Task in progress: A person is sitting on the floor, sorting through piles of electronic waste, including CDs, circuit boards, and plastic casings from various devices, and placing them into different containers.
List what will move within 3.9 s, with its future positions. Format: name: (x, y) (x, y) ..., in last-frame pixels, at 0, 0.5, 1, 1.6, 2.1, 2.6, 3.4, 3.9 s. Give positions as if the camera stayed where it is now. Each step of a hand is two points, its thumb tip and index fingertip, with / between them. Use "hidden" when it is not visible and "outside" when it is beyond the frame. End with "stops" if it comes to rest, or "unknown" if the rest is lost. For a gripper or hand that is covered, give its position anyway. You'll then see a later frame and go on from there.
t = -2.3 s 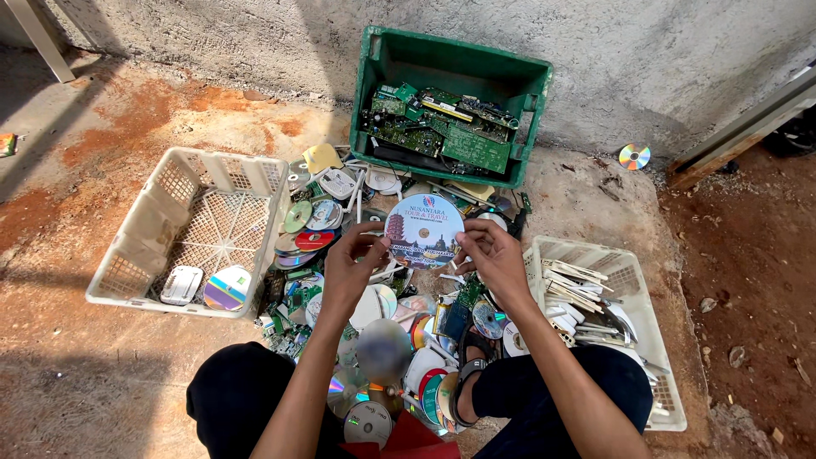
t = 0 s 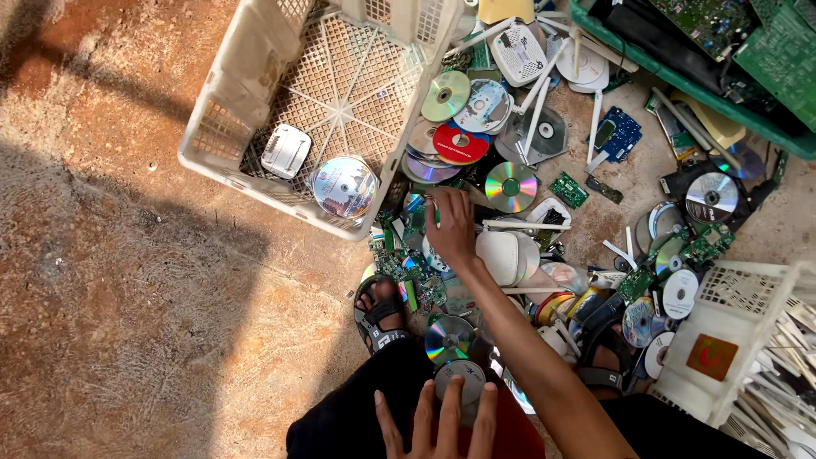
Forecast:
gold CD with handwriting: (511, 186) (512, 185) (586, 237) outside outside outside outside outside
left hand: (487, 397)/(491, 386) (550, 442)/(528, 374) (576, 426)/(573, 372) (751, 372)/(744, 314) outside/(809, 348) outside outside outside
right hand: (430, 202)/(428, 193) (500, 193)/(510, 175) (547, 238)/(533, 222) outside outside outside outside outside

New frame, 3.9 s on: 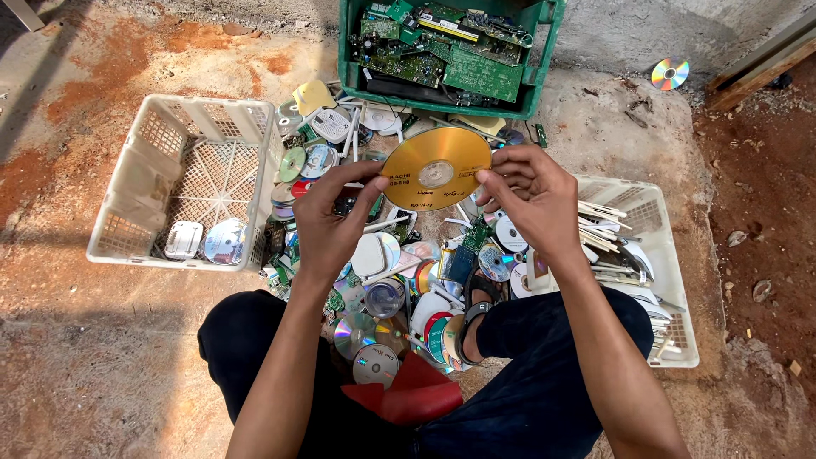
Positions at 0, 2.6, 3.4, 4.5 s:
gold CD with handwriting: (436, 171) (226, 246) stops
red and blue CD: (302, 189) (308, 191) (321, 206) (355, 223)
left hand: (383, 180)/(378, 163) (343, 232)/(338, 237) (350, 250)/(349, 238) (319, 206)/(297, 197)
right hand: (482, 175)/(490, 161) (298, 213)/(280, 198) (325, 213)/(321, 212) (377, 227)/(380, 232)

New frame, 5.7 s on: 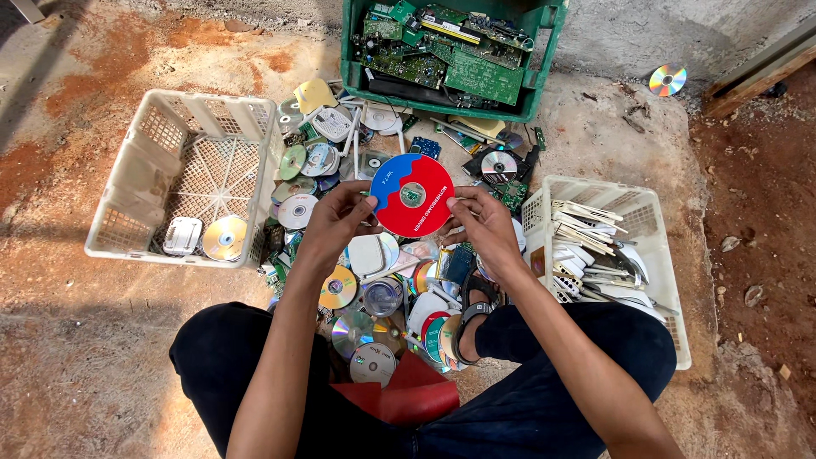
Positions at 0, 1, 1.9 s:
red and blue CD: (412, 195) (430, 209) (410, 192)
left hand: (375, 198)/(378, 186) (372, 203)/(380, 207) (367, 200)/(365, 182)
right hand: (450, 201)/(448, 193) (478, 197)/(475, 203) (443, 210)/(446, 204)

